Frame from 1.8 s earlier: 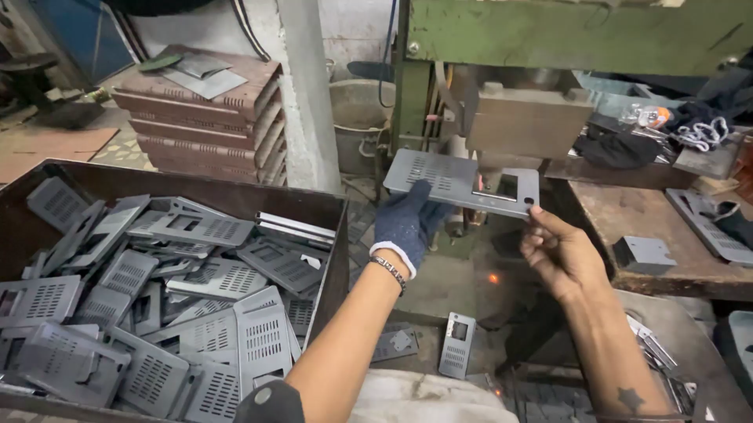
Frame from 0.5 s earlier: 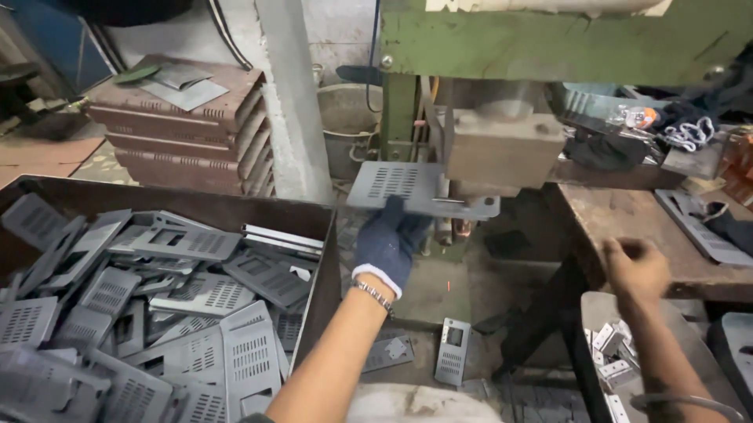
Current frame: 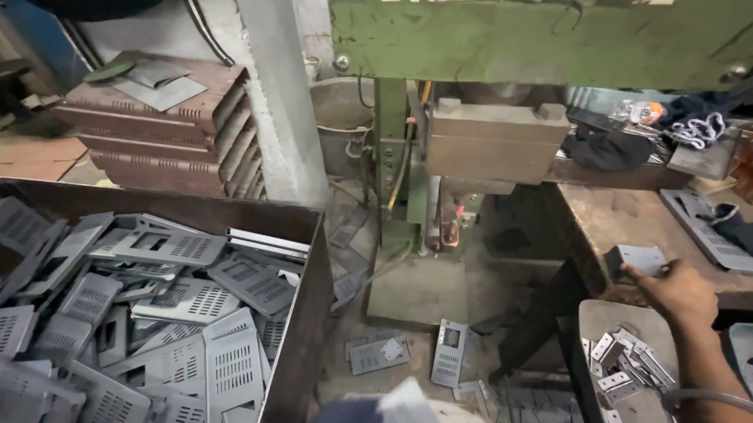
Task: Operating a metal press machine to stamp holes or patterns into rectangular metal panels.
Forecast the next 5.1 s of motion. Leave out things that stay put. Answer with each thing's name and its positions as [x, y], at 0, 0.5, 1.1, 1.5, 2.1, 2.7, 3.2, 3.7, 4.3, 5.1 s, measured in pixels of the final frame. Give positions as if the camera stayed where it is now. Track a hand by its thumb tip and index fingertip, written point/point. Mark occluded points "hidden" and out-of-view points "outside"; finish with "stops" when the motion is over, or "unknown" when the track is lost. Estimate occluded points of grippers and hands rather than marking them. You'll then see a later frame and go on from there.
gray slotted metal panel: [402, 407] [407, 368] [413, 325] [412, 344] [407, 332] [407, 332] [414, 338] [489, 311] [471, 227] [470, 235]
small gray metal cover plate: [641, 260] [619, 255] [396, 370] [389, 390] [377, 380] [377, 380] [385, 385] [457, 363] [452, 254] [455, 251]
right hand: [623, 272]/[669, 280] [603, 269]/[648, 265] [410, 379]/[439, 317] [434, 353]/[436, 344] [425, 350]/[426, 339] [425, 349]/[426, 340] [434, 352]/[433, 339] [511, 331]/[511, 313] [496, 225]/[493, 218] [494, 223]/[491, 214]

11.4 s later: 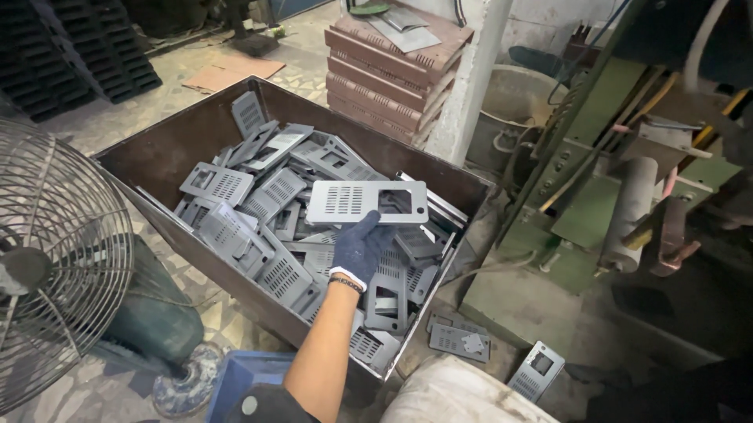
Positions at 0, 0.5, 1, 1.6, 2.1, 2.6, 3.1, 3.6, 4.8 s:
gray slotted metal panel: [367, 202] [465, 221] [569, 273] [567, 256] [578, 257] [602, 247] [650, 198] [642, 204] [666, 209]
small metal hinge: hidden outside [590, 320] [596, 294] [604, 301] [633, 288] [691, 226] [685, 235] [709, 236]
left hand: [374, 215]/[371, 200] [456, 246]/[463, 228] [561, 319]/[563, 298] [559, 286]/[565, 269] [561, 280]/[571, 273] [584, 267]/[592, 259] [645, 209]/[640, 201] [633, 214]/[628, 211] [613, 198]/[611, 194]

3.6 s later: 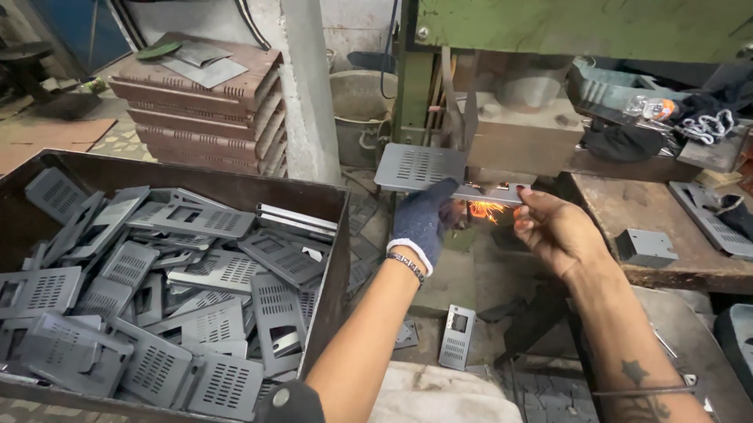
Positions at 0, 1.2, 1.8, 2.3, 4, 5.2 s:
gray slotted metal panel: [453, 175] [470, 174] [469, 175] [466, 177] [437, 228] [416, 356]
small metal hinge: [489, 190] [504, 186] [505, 188] [500, 188] hidden [392, 375]
small gray metal cover plate: [652, 244] [652, 244] [652, 244] [652, 244] [653, 245] [521, 244]
left hand: [448, 186]/[446, 184] [428, 179]/[428, 174] [427, 178]/[428, 177] [426, 181]/[426, 173] [405, 246]/[410, 242] [378, 384]/[393, 362]
right hand: [529, 192]/[523, 195] [547, 197]/[546, 202] [548, 195]/[546, 199] [545, 199]/[543, 205] [649, 244]/[692, 245] [517, 273]/[551, 233]

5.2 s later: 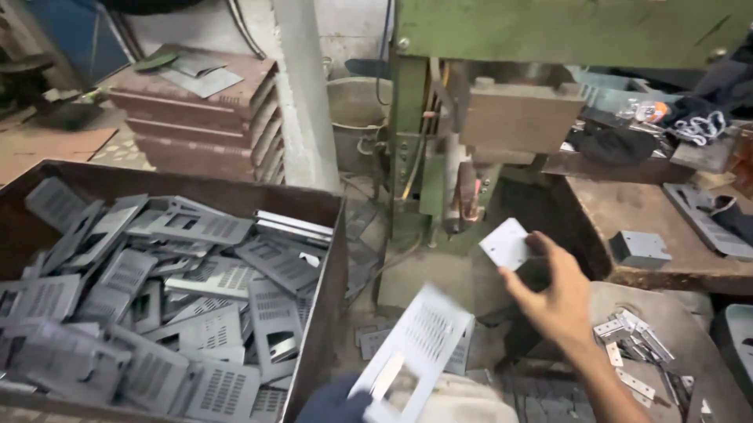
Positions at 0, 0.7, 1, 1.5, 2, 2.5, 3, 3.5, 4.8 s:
gray slotted metal panel: [409, 356] [441, 298] [445, 305] [443, 301] [443, 301] [444, 300] [445, 302] [452, 305] [494, 209]
small metal hinge: [386, 375] [409, 308] [414, 317] [411, 312] [411, 312] [413, 309] [415, 309] [423, 311] [464, 206]
small gray metal cover plate: [507, 244] [435, 321] [438, 329] [434, 324] [433, 325] [435, 322] [436, 324] [445, 328] [489, 217]
left hand: [372, 384]/[386, 362] [393, 332]/[408, 323] [402, 338]/[416, 328] [403, 337]/[411, 327] [404, 335]/[411, 328] [405, 333]/[412, 329] [402, 329]/[411, 326] [411, 331]/[420, 325] [462, 221]/[465, 217]
right hand: [505, 274]/[537, 234] [475, 309]/[478, 297] [465, 322]/[466, 312] [463, 320]/[464, 312] [464, 317]/[462, 310] [465, 315]/[463, 309] [467, 315]/[466, 312] [474, 318]/[473, 316] [521, 209]/[516, 203]

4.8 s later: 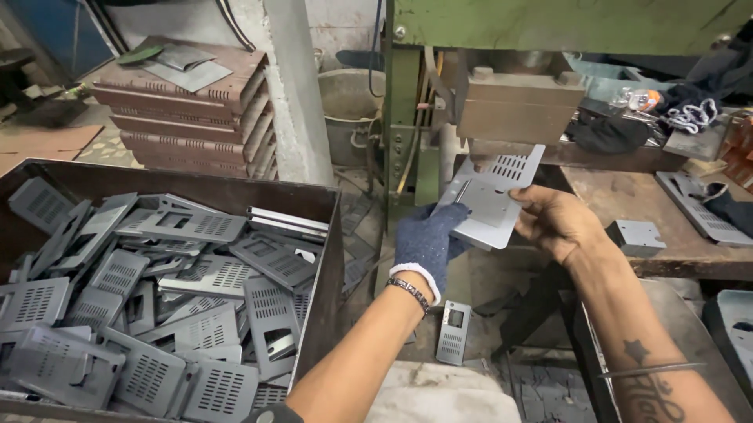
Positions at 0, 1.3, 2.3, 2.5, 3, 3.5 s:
gray slotted metal panel: [491, 195] [487, 201] [491, 194] [495, 190] [493, 198] [539, 204]
small metal hinge: [461, 193] [460, 190] [465, 188] [467, 185] [478, 199] [490, 216]
small gray metal cover plate: [486, 203] [485, 203] [490, 196] [494, 192] [493, 197] [514, 232]
left hand: [460, 208]/[462, 204] [455, 205]/[459, 202] [451, 207]/[454, 199] [456, 198]/[457, 191] [455, 201]/[456, 193] [463, 241]/[469, 221]
right hand: [517, 195]/[512, 189] [518, 190]/[517, 190] [524, 183]/[523, 181] [527, 179]/[522, 176] [526, 178]/[526, 176] [551, 233]/[553, 215]

